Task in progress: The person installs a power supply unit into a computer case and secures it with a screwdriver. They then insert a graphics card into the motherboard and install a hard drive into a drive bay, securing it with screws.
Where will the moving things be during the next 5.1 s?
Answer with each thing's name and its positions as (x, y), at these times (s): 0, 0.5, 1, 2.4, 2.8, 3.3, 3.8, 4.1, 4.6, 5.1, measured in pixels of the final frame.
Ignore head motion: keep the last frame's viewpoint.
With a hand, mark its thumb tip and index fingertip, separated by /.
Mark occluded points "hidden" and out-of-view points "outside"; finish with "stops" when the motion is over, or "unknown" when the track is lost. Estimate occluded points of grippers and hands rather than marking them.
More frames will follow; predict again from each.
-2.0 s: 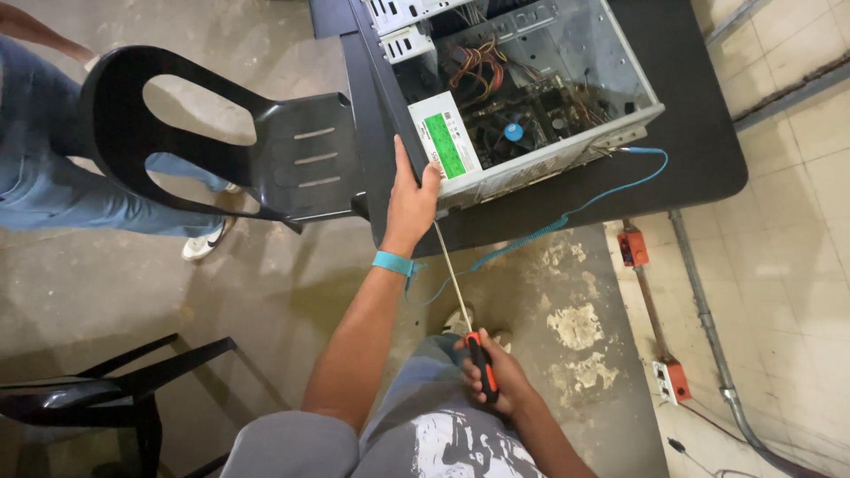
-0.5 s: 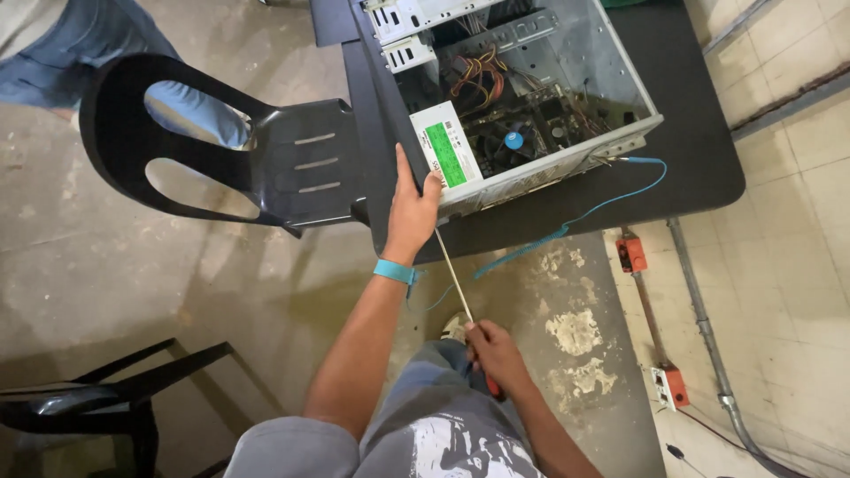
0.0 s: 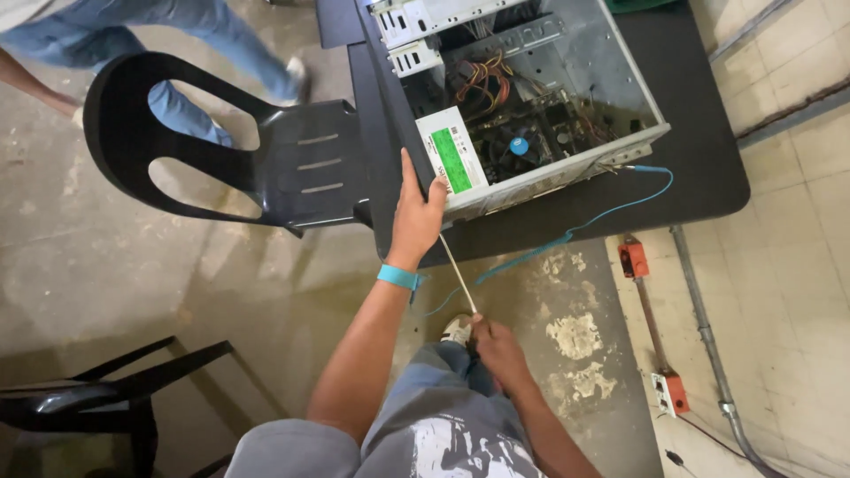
open computer case: (509, 96) (509, 96) (509, 96) (498, 111) (501, 115) (507, 119) (522, 108) (524, 109) (523, 102) (521, 97)
screwdriver with red and black handle: (475, 316) (472, 314) (472, 311) (720, 120) outside (617, 25) (674, 123) (686, 98) (658, 89) (653, 90)
left hand: (438, 179)/(402, 149) (443, 181)/(403, 147) (444, 180)/(403, 146) (389, 175)/(373, 135) (411, 178)/(358, 193) (426, 168)/(389, 145) (412, 80)/(404, 40) (413, 69)/(392, 51) (416, 59)/(398, 33) (462, 49)/(457, 39)
right hand: (478, 313)/(468, 338) (472, 308)/(473, 346) (473, 303)/(473, 346) (704, 140)/(734, 171) outside (596, 47)/(633, 36) (661, 119)/(673, 137) (677, 99)/(671, 118) (654, 93)/(657, 97) (662, 90)/(662, 91)

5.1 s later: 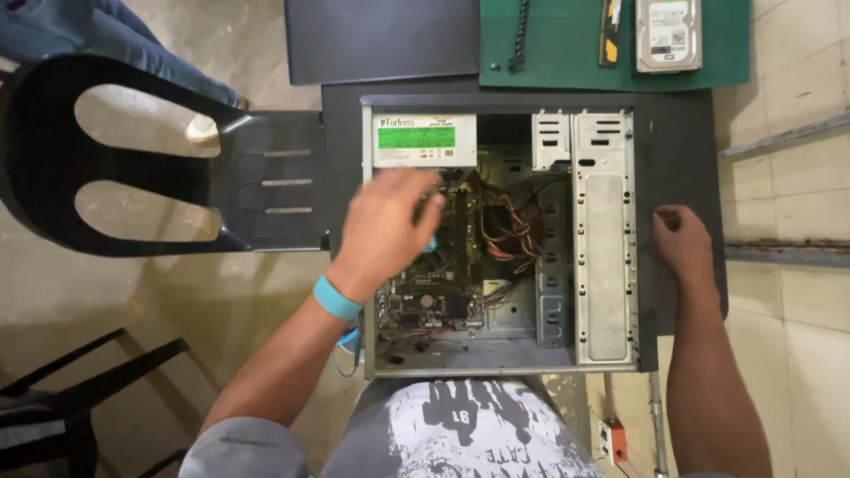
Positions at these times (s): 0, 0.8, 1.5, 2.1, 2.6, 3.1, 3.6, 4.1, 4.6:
black and yellow RAM stick: (610, 31) (610, 31) (610, 31) (610, 35) (718, 53) (495, 249) (481, 239) (497, 243) (500, 238)
left hand: (439, 200)/(435, 179) (499, 257)/(488, 256) (514, 239)/(498, 236) (425, 211)/(424, 204) (418, 217)/(422, 207) (447, 210)/(444, 218) (459, 209)/(461, 207) (447, 224)/(440, 234) (438, 225)/(430, 232)
right hand: (657, 219)/(657, 213) (652, 189)/(662, 180) (614, 24)/(631, 32) (600, 45)/(626, 38) (719, 70)/(718, 72) (495, 254)/(501, 246) (478, 250)/(487, 239) (503, 251)/(499, 242) (506, 246)/(502, 236)

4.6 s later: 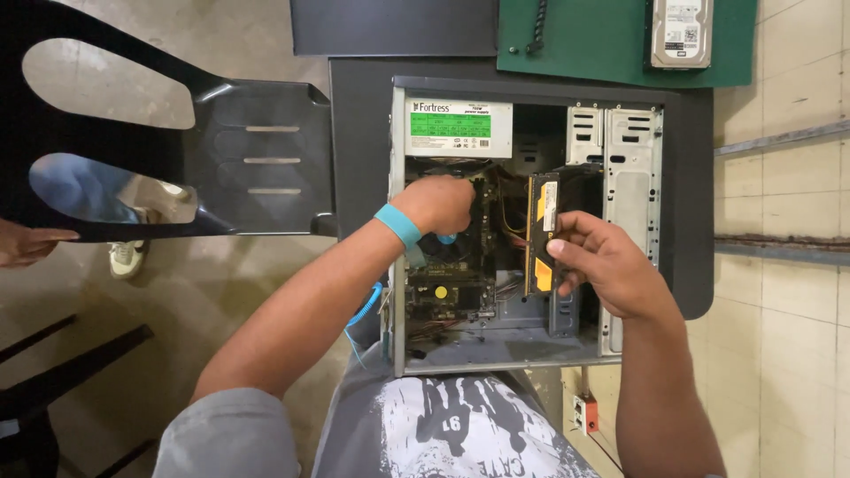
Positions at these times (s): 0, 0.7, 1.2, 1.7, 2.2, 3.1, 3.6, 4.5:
black and yellow RAM stick: (542, 235) (545, 231) (669, 224) (629, 223) (637, 256) (621, 257) (617, 250) (611, 245)
left hand: (458, 216)/(448, 223) (467, 215)/(462, 209) (471, 208)/(469, 197) (538, 217)/(547, 220) (528, 252)/(526, 252) (519, 247)/(496, 263) (518, 242)/(497, 257) (515, 235)/(493, 250)
right hand: (549, 244)/(540, 233) (553, 238)/(543, 225) (666, 215)/(667, 223) (632, 246)/(629, 250) (634, 261)/(601, 283) (618, 261)/(591, 280) (616, 253)/(581, 282) (609, 246)/(587, 256)

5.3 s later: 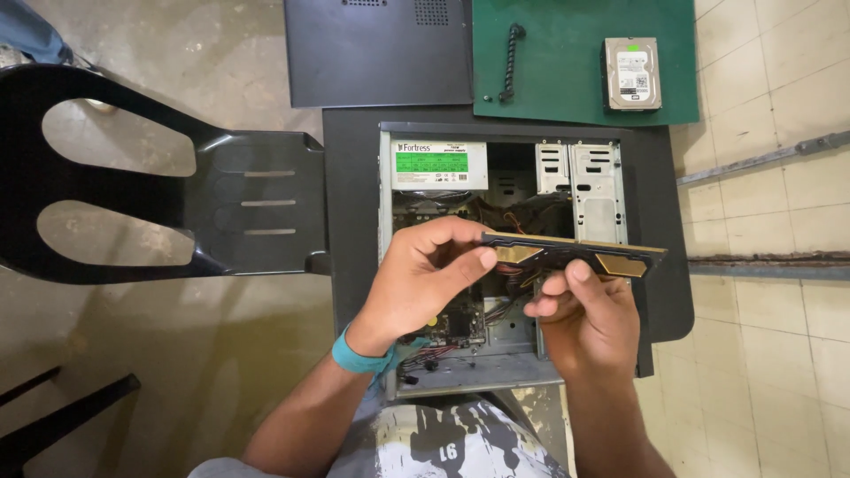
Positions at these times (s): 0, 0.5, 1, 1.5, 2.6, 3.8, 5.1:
open computer case: (510, 260) (510, 260) (510, 260) (500, 247) (500, 245) (501, 243) (506, 238)
black and yellow RAM stick: (574, 255) (558, 311) (501, 262) (478, 251) (474, 251) (474, 250) (467, 252)
left hand: (497, 256)/(504, 243) (505, 253)/(523, 236) (419, 220)/(428, 190) (396, 238)/(383, 177) (401, 238)/(384, 178) stops
right hand: (576, 273)/(565, 286) (589, 298)/(553, 284) (504, 263)/(507, 246) (481, 255)/(485, 249) (477, 258)/(484, 250) (472, 259)/(483, 246) (472, 291)/(471, 226)

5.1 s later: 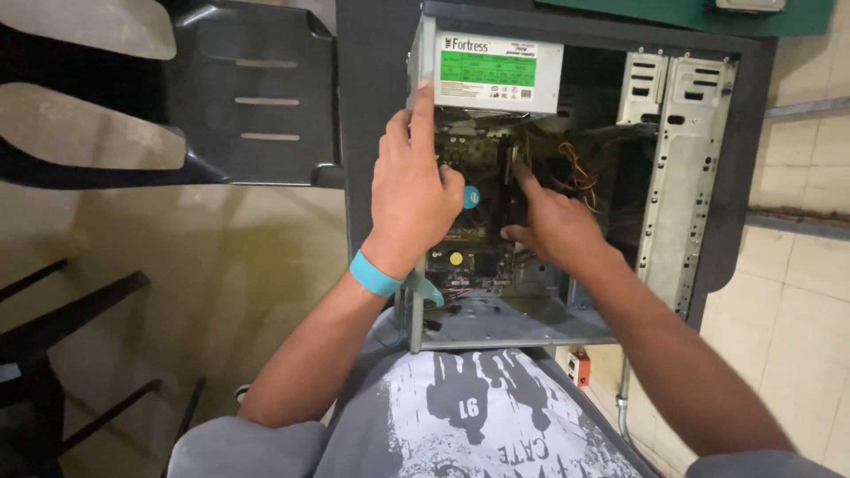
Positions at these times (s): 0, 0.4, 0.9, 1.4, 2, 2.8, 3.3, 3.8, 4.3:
open computer case: (568, 183) (568, 182) (567, 187) (567, 184) (564, 185) (553, 194) (537, 203) (554, 217) (550, 187)
black and yellow RAM stick: (507, 190) (508, 189) (503, 185) (504, 184) (506, 184) (530, 190) hidden hidden hidden
silver hard drive: (750, 4) (750, 4) (750, 4) (750, 4) (750, 4) (750, 4) (750, 4) (750, 4) outside
left hand: (438, 168)/(426, 87) (436, 169)/(423, 86) (438, 174)/(427, 88) (437, 173)/(423, 87) (439, 169)/(426, 87) (439, 147)/(410, 102) (463, 147)/(409, 112) (474, 113)/(403, 48) (474, 114)/(398, 59)
right hand: (507, 235)/(515, 157) (507, 238)/(515, 157) (508, 236)/(511, 152) (508, 230)/(514, 153) (509, 227)/(511, 158) (732, 221)/(738, 201) (693, 204)/(728, 174) (759, 24)/(763, 27) outside

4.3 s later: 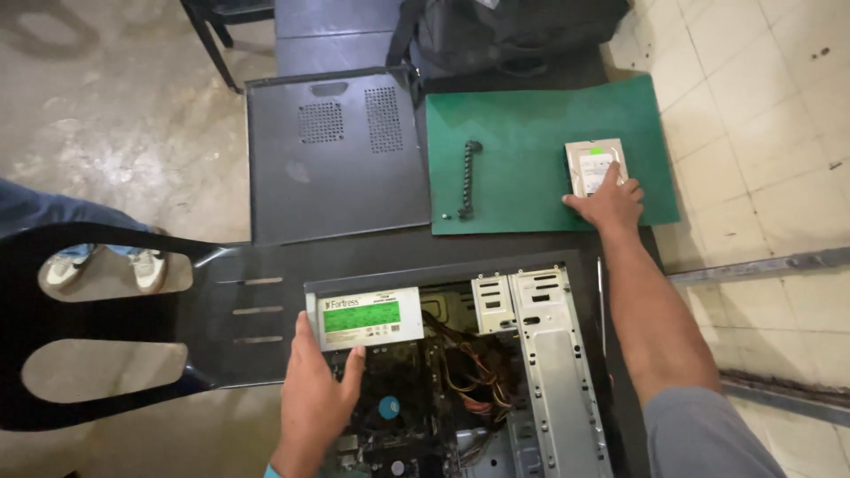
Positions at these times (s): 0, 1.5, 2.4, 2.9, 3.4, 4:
silver hard drive: (596, 171) outside (498, 469) outside outside outside
left hand: (360, 350)/(301, 315) outside outside/(473, 470) outside outside outside
right hand: (562, 199)/(619, 161) outside (614, 407)/(620, 382) (607, 409)/(613, 389) (591, 411)/(607, 376) (592, 414)/(608, 381)

